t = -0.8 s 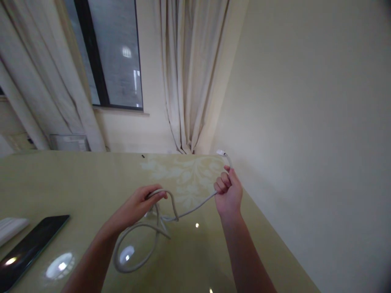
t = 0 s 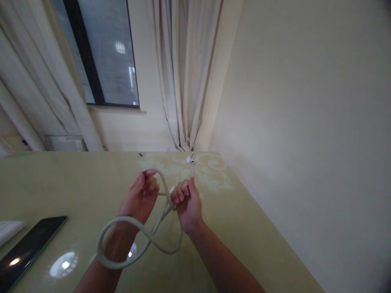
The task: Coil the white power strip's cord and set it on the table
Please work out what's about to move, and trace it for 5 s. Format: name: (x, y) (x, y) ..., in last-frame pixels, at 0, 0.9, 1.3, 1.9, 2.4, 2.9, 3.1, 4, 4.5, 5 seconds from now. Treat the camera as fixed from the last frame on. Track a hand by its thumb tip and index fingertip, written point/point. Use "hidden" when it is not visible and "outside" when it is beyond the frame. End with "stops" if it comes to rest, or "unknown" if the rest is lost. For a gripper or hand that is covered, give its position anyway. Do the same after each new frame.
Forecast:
white power strip with cord: (160, 216) (153, 210) (162, 206) (159, 203) (156, 203) (158, 207) (158, 207) (157, 208) (160, 207) (155, 218)
left hand: (143, 172)/(152, 173) (162, 183)/(155, 200) (181, 206)/(185, 186) (161, 177)/(162, 167) (160, 177)/(159, 170) (164, 185)/(166, 170) (167, 184)/(168, 172) (164, 185)/(166, 171) (168, 191)/(165, 165) (175, 198)/(169, 169)
right hand: (192, 176)/(186, 196) (177, 178)/(168, 187) (179, 177)/(177, 184) (200, 171)/(186, 173) (210, 170)/(201, 166) (183, 179)/(184, 169) (183, 182)/(184, 167) (186, 183)/(185, 163) (183, 181)/(186, 169) (167, 188)/(170, 185)

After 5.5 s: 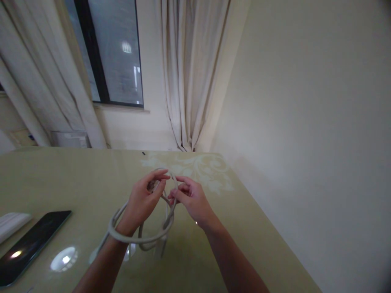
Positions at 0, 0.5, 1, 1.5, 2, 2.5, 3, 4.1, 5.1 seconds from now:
white power strip with cord: (158, 216) (178, 207) (179, 203) (183, 203) (179, 202) (176, 192) (185, 190) (177, 191) (197, 183)
left hand: (169, 180)/(168, 171) (179, 210)/(182, 204) (146, 182)/(145, 183) (182, 204)/(181, 205) (187, 201)/(187, 197) (166, 186)/(166, 177) (168, 178)/(159, 179) (181, 192)/(180, 198) (164, 207)/(160, 210)
right hand: (170, 191)/(171, 179) (209, 166)/(209, 166) (204, 172)/(208, 160) (192, 177)/(196, 161) (195, 173)/(203, 161) (195, 175)/(198, 173) (210, 168)/(208, 183) (191, 176)/(190, 172) (256, 164)/(250, 169)

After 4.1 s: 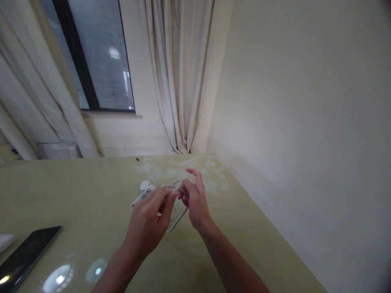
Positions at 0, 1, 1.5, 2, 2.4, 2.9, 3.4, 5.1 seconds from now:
white power strip with cord: (171, 195) (192, 185) (200, 195) (165, 197) (152, 220) (143, 200) (153, 181) (140, 189)
left hand: (174, 196)/(174, 202) (160, 213)/(157, 216) (142, 179)/(143, 181) (137, 183)/(139, 167) (108, 153)/(92, 153) (109, 145)/(109, 145) (182, 190)/(176, 172) (120, 121)/(132, 115)
right hand: (184, 178)/(183, 175) (247, 162)/(242, 167) (263, 162)/(255, 170) (184, 179)/(185, 190) (175, 190)/(177, 195) (165, 177)/(170, 180) (170, 157)/(172, 162) (142, 168)/(149, 162)

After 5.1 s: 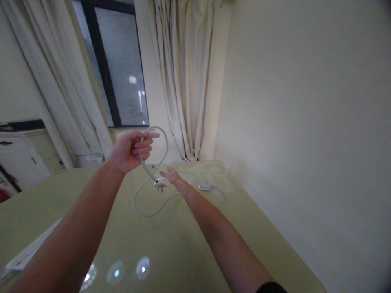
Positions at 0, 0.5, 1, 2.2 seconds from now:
white power strip with cord: (158, 186) (156, 214) (168, 173) (154, 201)
left hand: (148, 137)/(155, 133) (108, 126)/(120, 126) (175, 163)/(172, 166) (137, 145)/(133, 152)
right hand: (157, 171)/(163, 167) (142, 219)/(149, 217) (165, 183)/(163, 185) (177, 206)/(179, 203)

